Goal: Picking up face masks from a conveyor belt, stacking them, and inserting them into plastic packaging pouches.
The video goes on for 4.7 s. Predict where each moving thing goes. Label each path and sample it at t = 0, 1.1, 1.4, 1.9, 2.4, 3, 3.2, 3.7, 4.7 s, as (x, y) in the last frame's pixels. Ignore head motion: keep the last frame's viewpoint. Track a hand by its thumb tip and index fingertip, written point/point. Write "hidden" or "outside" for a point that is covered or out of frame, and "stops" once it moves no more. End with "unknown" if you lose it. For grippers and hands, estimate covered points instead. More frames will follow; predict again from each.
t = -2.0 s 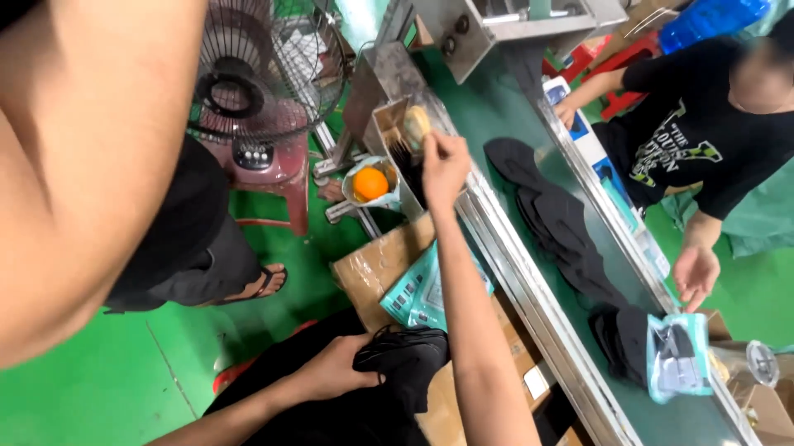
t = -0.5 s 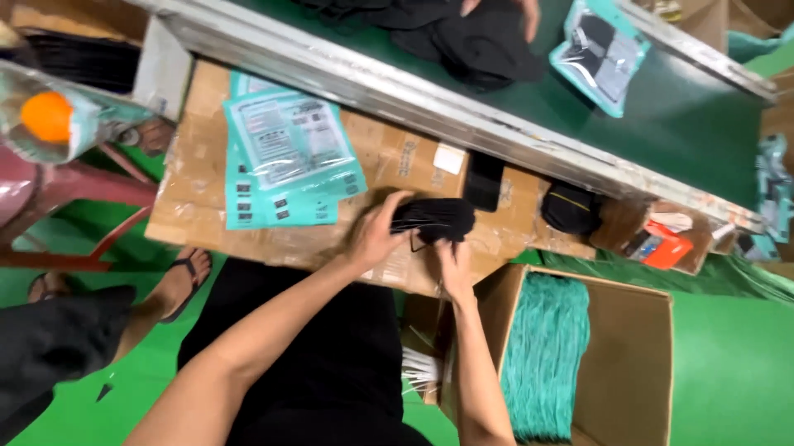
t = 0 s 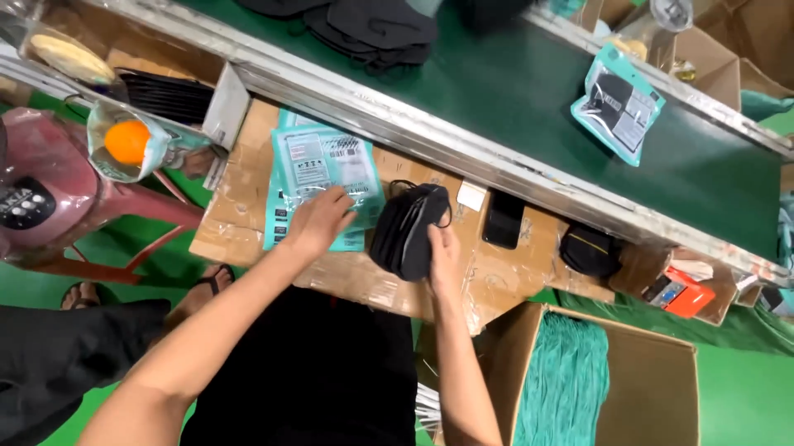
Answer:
stack of black face masks: (409, 230) (403, 267) (382, 231) (374, 252) (363, 277) (393, 272) (410, 258) hidden hidden
teal plastic pouch: (329, 173) (378, 195) (347, 184) (384, 258) (380, 278) (400, 265) (426, 260) hidden hidden
stack of black face masks: (372, 31) (372, 31) (372, 31) (372, 31) (372, 31) (372, 31) (372, 31) (517, 98) (452, 272)
left hand: (350, 221)/(348, 212) (383, 253)/(374, 229) (363, 243)/(359, 231) (358, 271)/(359, 237) (341, 233)/(339, 223) (402, 235)/(399, 230) (439, 165)/(439, 157) (436, 103)/(450, 91) (425, 284)/(439, 229)
right hand: (434, 228)/(433, 212) (419, 248)/(442, 229) (400, 262)/(396, 249) (391, 274)/(404, 254) (444, 239)/(444, 231) (426, 244)/(432, 237) (462, 257)/(477, 237) (518, 118)/(567, 103) (445, 288)/(502, 242)

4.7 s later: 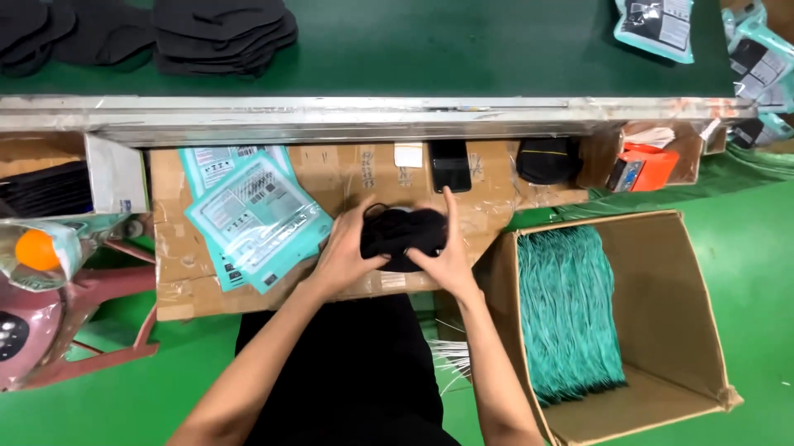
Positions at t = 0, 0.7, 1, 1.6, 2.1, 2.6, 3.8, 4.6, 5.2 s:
stack of black face masks: (403, 235) (402, 236) (404, 232) (413, 214) (392, 212) (356, 206) (414, 220) (248, 229) (318, 181)
teal plastic pouch: (257, 221) (257, 221) (257, 221) (257, 221) (248, 208) (234, 206) (236, 206) (168, 190) (254, 155)
left hand: (386, 255)/(376, 198) (399, 256)/(369, 190) (406, 261)/(363, 191) (352, 239)/(344, 213) (289, 240)/(284, 235) (325, 256)/(311, 229) (302, 243)/(302, 229) (237, 239)/(230, 232) (303, 215)/(297, 203)
right hand: (405, 252)/(443, 186) (402, 263)/(434, 188) (395, 254)/(423, 193) (433, 226)/(434, 209) (413, 208)/(410, 192) (382, 192)/(369, 189) (436, 214)/(436, 198) (298, 208)/(304, 192) (344, 219)/(338, 215)

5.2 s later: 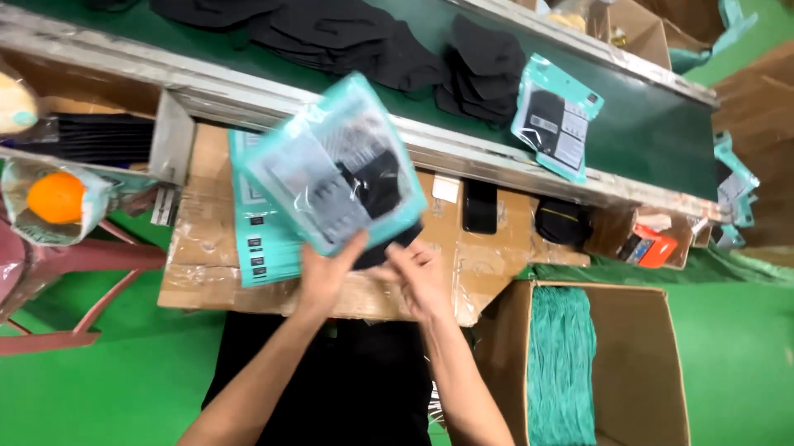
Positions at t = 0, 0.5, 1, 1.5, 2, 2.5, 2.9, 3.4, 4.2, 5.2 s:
stack of black face masks: (382, 204) (391, 265) (395, 284) hidden hidden hidden hidden hidden hidden hidden
teal plastic pouch: (337, 167) (420, 262) (420, 263) (728, 146) (710, 141) (710, 141) (710, 141) hidden hidden hidden
stack of black face masks: (481, 72) (481, 72) (481, 72) (481, 72) (476, 65) (482, 184) (420, 242) (424, 257) (349, 232) (367, 221)
teal plastic pouch: (254, 186) (254, 186) (254, 186) (254, 186) (254, 186) (254, 186) (254, 186) (254, 186) (284, 182) (330, 186)
left hand: (361, 234)/(353, 221) (415, 259)/(416, 234) (380, 234)/(368, 238) (425, 106)/(434, 81) (412, 80)/(418, 71) (484, 209)/(470, 158) (404, 273)/(396, 216) (416, 285)/(401, 212) (300, 213)/(302, 208) (348, 246)/(341, 233)
right hand: (395, 246)/(388, 241) (427, 269)/(434, 252) (454, 225)/(453, 213) (596, 145)/(629, 114) (498, 117)/(498, 55) (488, 186)/(481, 166) (425, 268)/(474, 206) (415, 276)/(452, 222) (375, 218)/(370, 208) (384, 224)/(399, 210)

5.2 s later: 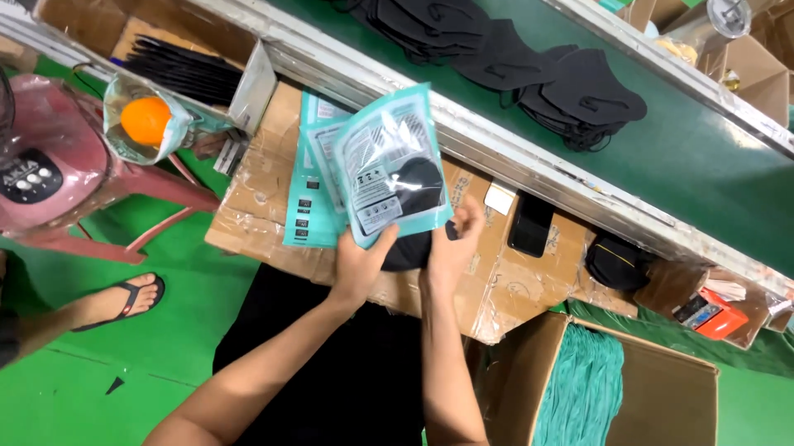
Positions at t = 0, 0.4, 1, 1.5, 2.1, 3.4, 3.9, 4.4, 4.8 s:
stack of black face masks: (416, 211) (421, 177) (410, 270) (405, 285) hidden hidden hidden hidden hidden
teal plastic pouch: (391, 164) (399, 177) (422, 257) (427, 274) outside hidden hidden hidden hidden
stack of black face masks: (583, 97) (583, 97) (583, 97) (583, 97) (583, 97) (473, 257) (480, 255) (428, 238) (407, 258)
teal plastic pouch: (325, 159) (325, 159) (325, 159) (325, 159) (325, 159) (325, 159) (325, 159) (361, 169) (384, 194)
left hand: (392, 229)/(388, 215) (421, 290)/(422, 290) (392, 234)/(387, 223) (409, 249)/(405, 246) (505, 96)/(513, 79) (458, 291)/(450, 218) (459, 276)/(453, 214) (376, 215)/(381, 204) (387, 225)/(388, 217)
right hand: (433, 216)/(450, 206) (429, 234)/(426, 235) (479, 241)/(481, 233) (461, 249)/(462, 247) (656, 131)/(665, 126) (455, 285)/(511, 245) (482, 277)/(492, 257) (452, 239)/(463, 225) (424, 242)/(428, 235)

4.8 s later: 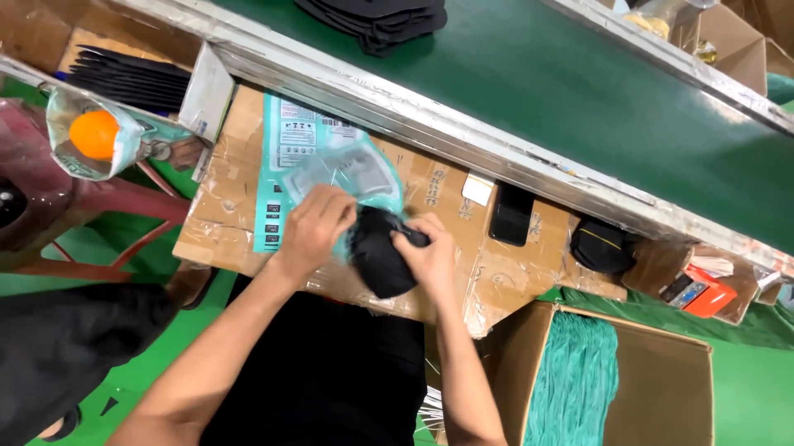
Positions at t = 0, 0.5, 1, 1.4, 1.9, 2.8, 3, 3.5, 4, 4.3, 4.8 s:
stack of black face masks: (382, 250) (404, 224) (397, 186) (396, 238) (385, 284) (656, 209) hidden hidden hidden hidden hidden
teal plastic pouch: (345, 186) (371, 184) (387, 186) (404, 232) (404, 270) (664, 216) outside hidden hidden hidden hidden
stack of black face masks: (376, 19) (376, 19) (376, 19) (376, 19) (376, 19) (376, 19) outside (516, 214) (519, 251) (472, 258) (464, 252)
left hand: (356, 218)/(356, 210) (382, 236)/(375, 219) (412, 300)/(414, 290) (384, 237)/(384, 225) (360, 238)/(357, 235) (404, 102)/(406, 58) (390, 25)/outside (410, 78)/(417, 33) (458, 235)/(471, 206) (439, 292)/(433, 206) (442, 269)/(435, 206)
right hand: (399, 232)/(403, 225) (416, 225)/(445, 203) (417, 239)/(418, 235) (457, 246)/(474, 223) (465, 245)/(468, 247) (582, 253)/(603, 228) (571, 236)/(572, 216) (507, 225)/(520, 213) (494, 261)/(513, 241) (449, 276)/(513, 230) (444, 278)/(479, 241)

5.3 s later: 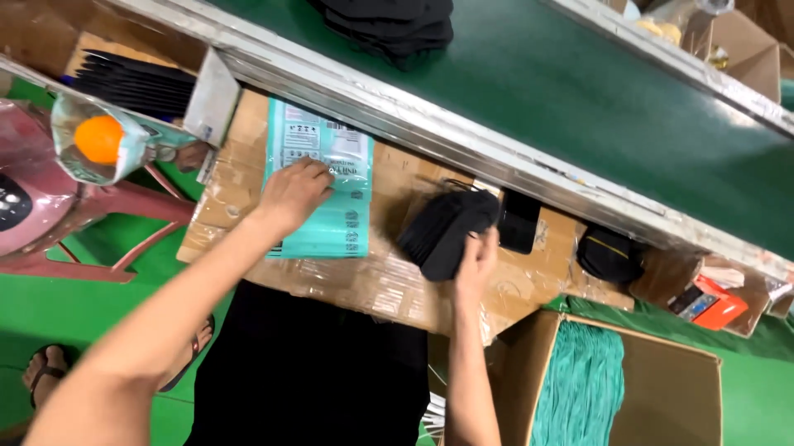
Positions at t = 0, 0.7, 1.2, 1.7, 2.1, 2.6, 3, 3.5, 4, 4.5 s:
stack of black face masks: (447, 232) (391, 235) (400, 205) (405, 245) (410, 283) (413, 302) (401, 296) hidden hidden hidden
teal plastic pouch: (320, 151) (361, 182) (351, 159) (440, 239) (438, 266) (443, 289) (424, 288) hidden hidden hidden
stack of black face masks: (387, 25) (387, 25) (387, 25) (387, 25) (387, 25) (387, 25) (387, 25) (393, 3) (547, 239) (500, 272)
left hand: (328, 194)/(330, 185) (375, 244)/(375, 240) (380, 231)/(373, 215) (430, 282)/(439, 254) (399, 242)/(398, 232) (415, 262)/(415, 259) (401, 237)/(402, 227) (393, 34)/(399, 5) (497, 186)/(515, 163) (499, 161)/(510, 160)
right hand: (474, 234)/(478, 220) (404, 234)/(418, 223) (415, 249)/(418, 239) (437, 264)/(453, 246) (492, 257)/(497, 247) (479, 264)/(478, 260) (452, 292)/(459, 271) (485, 227)/(484, 210) (521, 254)/(538, 240) (503, 278)/(521, 264)

